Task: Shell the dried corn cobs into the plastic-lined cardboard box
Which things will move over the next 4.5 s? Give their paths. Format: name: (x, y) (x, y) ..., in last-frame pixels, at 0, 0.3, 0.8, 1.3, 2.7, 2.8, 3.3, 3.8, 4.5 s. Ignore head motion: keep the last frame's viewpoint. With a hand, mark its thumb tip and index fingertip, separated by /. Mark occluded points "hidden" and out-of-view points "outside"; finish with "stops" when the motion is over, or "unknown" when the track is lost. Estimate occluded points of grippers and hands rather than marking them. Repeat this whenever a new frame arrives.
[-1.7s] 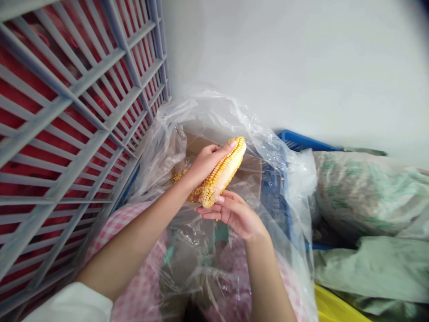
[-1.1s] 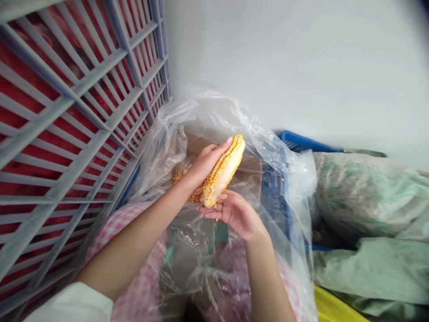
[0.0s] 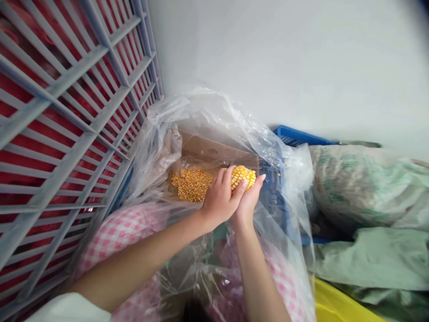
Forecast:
partly shelled yellow corn cob: (237, 181) (234, 180) (233, 196) (238, 186) (236, 189) (239, 183) (231, 196) (226, 188) (220, 181)
left hand: (243, 182)/(238, 168) (240, 176)/(236, 167) (237, 171)/(241, 175) (246, 182)/(245, 173) (246, 177)/(248, 170) (247, 181)/(243, 169) (236, 172)/(240, 178) (224, 165)/(231, 168) (212, 154)/(220, 158)
right hand: (261, 174)/(238, 174) (257, 173)/(235, 175) (264, 169)/(243, 184) (270, 163)/(244, 179) (276, 161)/(247, 176) (278, 160)/(245, 174) (269, 161)/(244, 178) (242, 164)/(225, 174) (235, 166)/(219, 171)

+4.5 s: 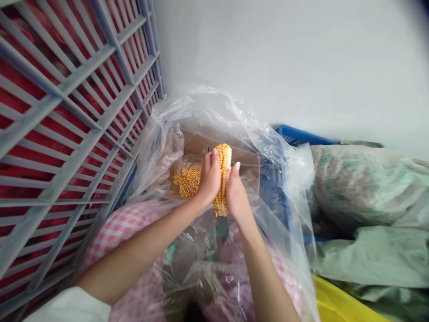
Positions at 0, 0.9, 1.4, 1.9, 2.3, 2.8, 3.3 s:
left hand: (214, 151)/(222, 155) (215, 153)/(220, 156) (231, 150)/(233, 157) (229, 147)/(225, 153) (229, 152)/(228, 154) (231, 148)/(232, 156) (231, 149)/(232, 156)
right hand: (237, 163)/(221, 168) (237, 164)/(222, 181) (246, 168)/(225, 177) unknown

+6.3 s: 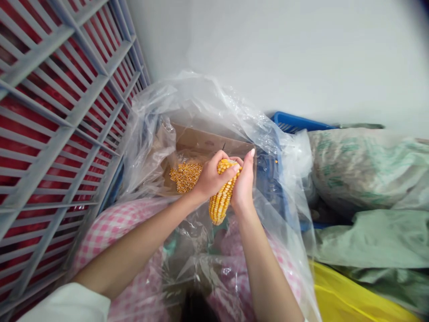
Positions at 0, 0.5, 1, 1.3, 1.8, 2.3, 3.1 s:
partly shelled yellow corn cob: (223, 191) (225, 193) (220, 190) (223, 193) (219, 186) (219, 188) (218, 182)
left hand: (236, 168)/(229, 167) (236, 165)/(231, 166) (236, 167)/(226, 165) (237, 169)/(228, 167) (230, 158)/(220, 161) (233, 165)/(223, 162) (228, 157)/(217, 158)
right hand: (252, 153)/(226, 165) (256, 150)/(230, 156) (250, 151)/(222, 161) (252, 152)/(226, 158) unknown

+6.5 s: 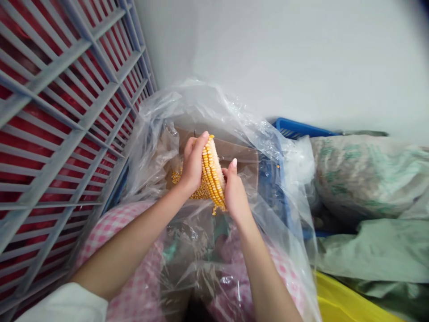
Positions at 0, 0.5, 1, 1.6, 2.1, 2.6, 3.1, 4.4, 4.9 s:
partly shelled yellow corn cob: (212, 173) (216, 176) (212, 179) (214, 180) (215, 181) (215, 181) (219, 190) (222, 193) (220, 195)
left hand: (204, 132)/(203, 146) (213, 140)/(212, 158) (213, 143)/(210, 159) (213, 143)/(209, 159) (215, 147)/(211, 163) (216, 145)/(211, 161) (222, 156)/(217, 169) (231, 166)/(223, 177) (228, 161)/(221, 174)
right hand: (233, 162)/(211, 179) (234, 162)/(215, 184) (231, 165)/(219, 186) (235, 164)/(218, 185) (237, 164)/(221, 182) (255, 154)/(225, 164) (250, 157)/(228, 169) (253, 148)/(233, 171) (258, 145)/(235, 169)

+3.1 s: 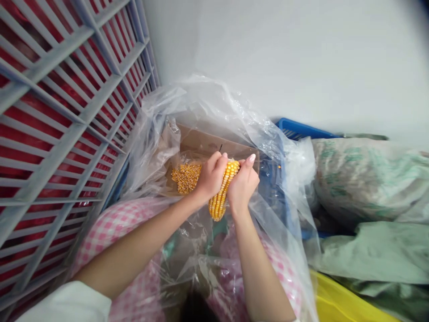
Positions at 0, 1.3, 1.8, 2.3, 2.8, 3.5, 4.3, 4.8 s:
partly shelled yellow corn cob: (222, 190) (225, 193) (224, 194) (225, 198) (222, 192) (224, 198) (222, 196) (218, 192)
left hand: (225, 155)/(221, 168) (235, 165)/(227, 176) (232, 160)/(225, 174) (229, 159)/(227, 173) (233, 165)/(229, 175) (231, 162)/(228, 175) (228, 161)/(227, 174) (218, 159)/(217, 171)
right hand: (255, 157)/(231, 168) (258, 148)/(237, 171) (264, 144)/(239, 168) (253, 148)/(234, 168) unknown

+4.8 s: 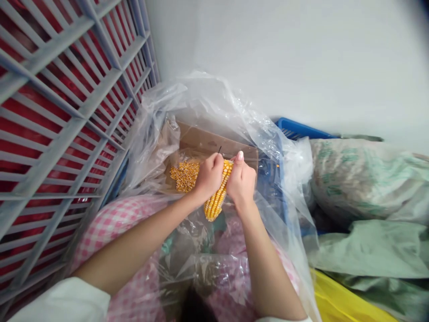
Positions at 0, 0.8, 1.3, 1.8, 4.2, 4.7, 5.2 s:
partly shelled yellow corn cob: (219, 190) (218, 175) (218, 179) (216, 175) (209, 165) (218, 173) (218, 176)
left hand: (219, 156)/(218, 168) (207, 147)/(209, 156) (207, 148)/(209, 157) (204, 148)/(207, 158) (194, 133)/(204, 142) (230, 145)/(220, 143) (228, 147)/(219, 144)
right hand: (239, 156)/(225, 168) (225, 160)/(219, 171) (232, 159)/(218, 169) (230, 158)/(217, 166) (216, 172)/(216, 177) (240, 166)/(219, 176) (244, 161)/(223, 185)

